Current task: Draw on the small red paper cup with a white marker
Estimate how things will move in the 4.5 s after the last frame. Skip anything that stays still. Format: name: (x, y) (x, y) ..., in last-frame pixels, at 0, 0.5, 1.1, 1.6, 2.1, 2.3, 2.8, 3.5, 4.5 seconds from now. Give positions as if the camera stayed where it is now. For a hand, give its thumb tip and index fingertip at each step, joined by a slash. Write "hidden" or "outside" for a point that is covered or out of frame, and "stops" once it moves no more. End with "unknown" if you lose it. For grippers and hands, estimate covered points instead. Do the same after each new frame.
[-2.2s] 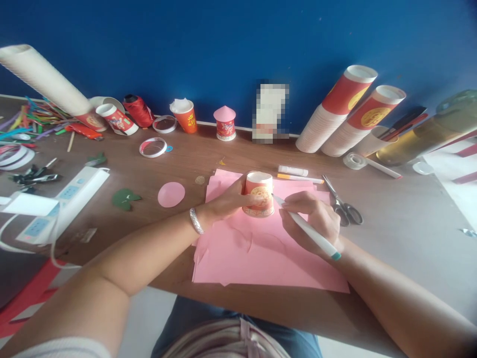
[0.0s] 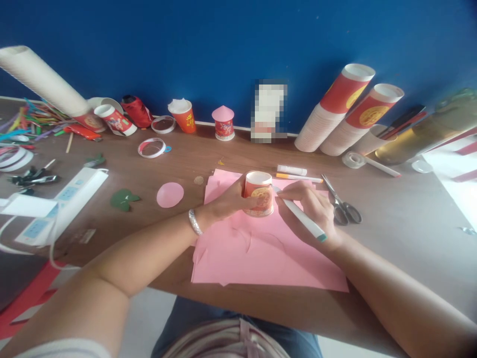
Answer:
white marker with teal end: (302, 217) (307, 211) (306, 217) (290, 244) (295, 234) (290, 232) (287, 230) (285, 230) (297, 226)
right hand: (282, 197)/(279, 200) (282, 194)/(283, 198) (279, 201)/(280, 203) (268, 226)/(264, 229) (275, 212)/(272, 211) (276, 211)/(267, 209) (275, 210)/(266, 210) (273, 211)/(266, 214) (279, 205)/(276, 204)

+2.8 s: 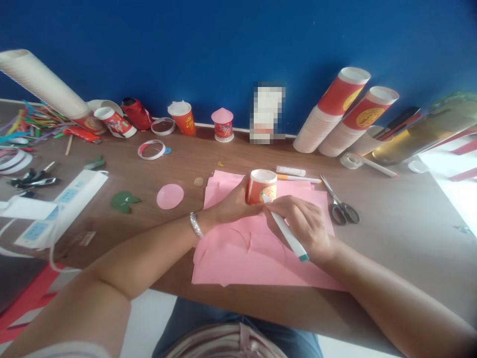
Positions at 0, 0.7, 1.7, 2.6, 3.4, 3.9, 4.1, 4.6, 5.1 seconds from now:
white marker with teal end: (285, 231) (284, 231) (295, 226) (296, 225) (288, 237) (293, 231) (284, 231) (277, 230) (286, 226)
left hand: (272, 210)/(267, 181) (271, 209)/(266, 181) (262, 203)/(265, 188) (259, 204)/(264, 188) (266, 205)/(264, 181) (271, 205)/(265, 182) (274, 208)/(265, 181) (274, 212)/(266, 180) (270, 204)/(263, 181)
right hand: (274, 211)/(265, 211) (272, 212)/(265, 215) (278, 206)/(275, 205) (280, 205)/(275, 204) (271, 222)/(266, 220) (277, 211)/(271, 210) (271, 213)/(266, 213) (272, 214)/(261, 213) (276, 209)/(269, 209)

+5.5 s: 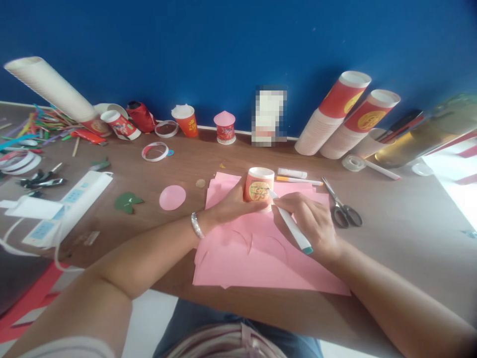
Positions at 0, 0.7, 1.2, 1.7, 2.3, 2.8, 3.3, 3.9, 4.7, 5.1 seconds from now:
white marker with teal end: (292, 226) (300, 227) (292, 225) (289, 228) (286, 231) (304, 229) (300, 237) (289, 252) (295, 228) (292, 227)
left hand: (270, 204)/(265, 182) (269, 202)/(266, 185) (273, 210)/(267, 184) (273, 210)/(266, 183) (272, 206)/(266, 182) (268, 205)/(265, 184) (268, 193)/(270, 185) (268, 198)/(268, 182) (273, 211)/(272, 187) (273, 210)/(270, 188)
right hand: (280, 206)/(275, 206) (283, 207)/(280, 207) (278, 210)/(273, 206) (277, 211)/(271, 209) (278, 213)/(269, 213) (281, 213)/(278, 211) (278, 225)/(274, 225) (268, 238)/(265, 241) (278, 214)/(272, 209) (277, 212)/(271, 208)

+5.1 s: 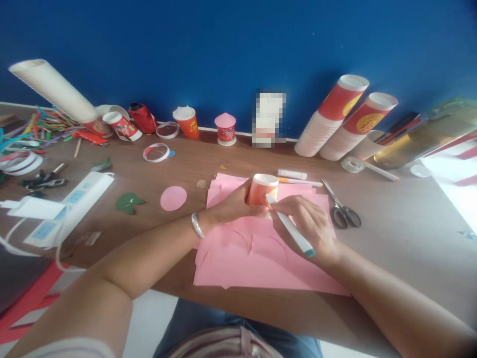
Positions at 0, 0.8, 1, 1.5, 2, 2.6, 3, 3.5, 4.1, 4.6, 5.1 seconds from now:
left hand: (273, 211)/(270, 189) (269, 212)/(270, 187) (271, 211)/(271, 187) (279, 216)/(274, 186) (277, 217)/(270, 189) (276, 223)/(272, 187) (276, 221)/(272, 187) (270, 215)/(268, 187) (269, 214)/(268, 193) (265, 213)/(267, 187) (265, 210)/(266, 186)
right hand: (277, 213)/(271, 209) (278, 217)/(273, 215) (276, 219)/(270, 217) (275, 218)/(263, 211) (277, 218)/(261, 213) (277, 218)/(263, 213) (277, 218)/(264, 212) (280, 214)/(270, 208) (285, 210)/(275, 202) (283, 210)/(275, 203) (282, 215)/(277, 216)

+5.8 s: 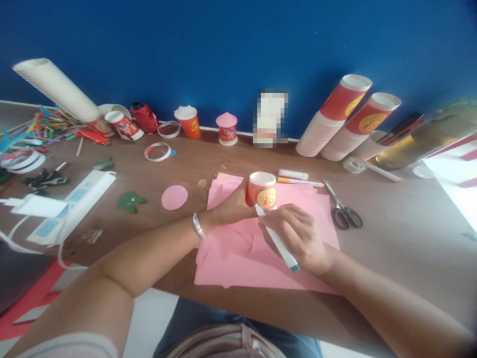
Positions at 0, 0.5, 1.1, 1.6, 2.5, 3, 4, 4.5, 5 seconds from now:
white marker with teal end: (277, 240) (278, 237) (289, 234) (293, 233) (301, 231) (297, 231) (294, 236) (292, 233) (289, 237)
left hand: (272, 216)/(265, 184) (273, 218)/(265, 183) (269, 204)/(264, 184) (268, 207)/(264, 183) (266, 209)/(265, 182) (267, 209)/(264, 183) (268, 209)/(266, 185) (270, 216)/(267, 186) (269, 211)/(266, 185)
right hand: (273, 226)/(258, 224) (273, 225)/(260, 222) (279, 219)/(267, 216) (283, 215)/(274, 214) (283, 215)/(278, 212) (282, 216)/(275, 213) (284, 219)/(271, 214) (281, 216)/(268, 211) (282, 218)/(268, 219)

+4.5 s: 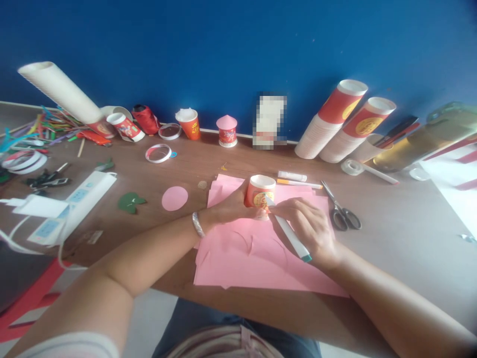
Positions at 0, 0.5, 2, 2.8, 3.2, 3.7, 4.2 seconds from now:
white marker with teal end: (290, 234) (288, 237) (286, 239) (276, 238) (279, 238) (285, 234) (290, 232)
right hand: (280, 217)/(267, 212) (281, 219)/(267, 220) (278, 222)/(268, 221) (273, 224)/(259, 221) (277, 223)/(258, 216) (284, 219)/(266, 214) (285, 216)/(271, 212)

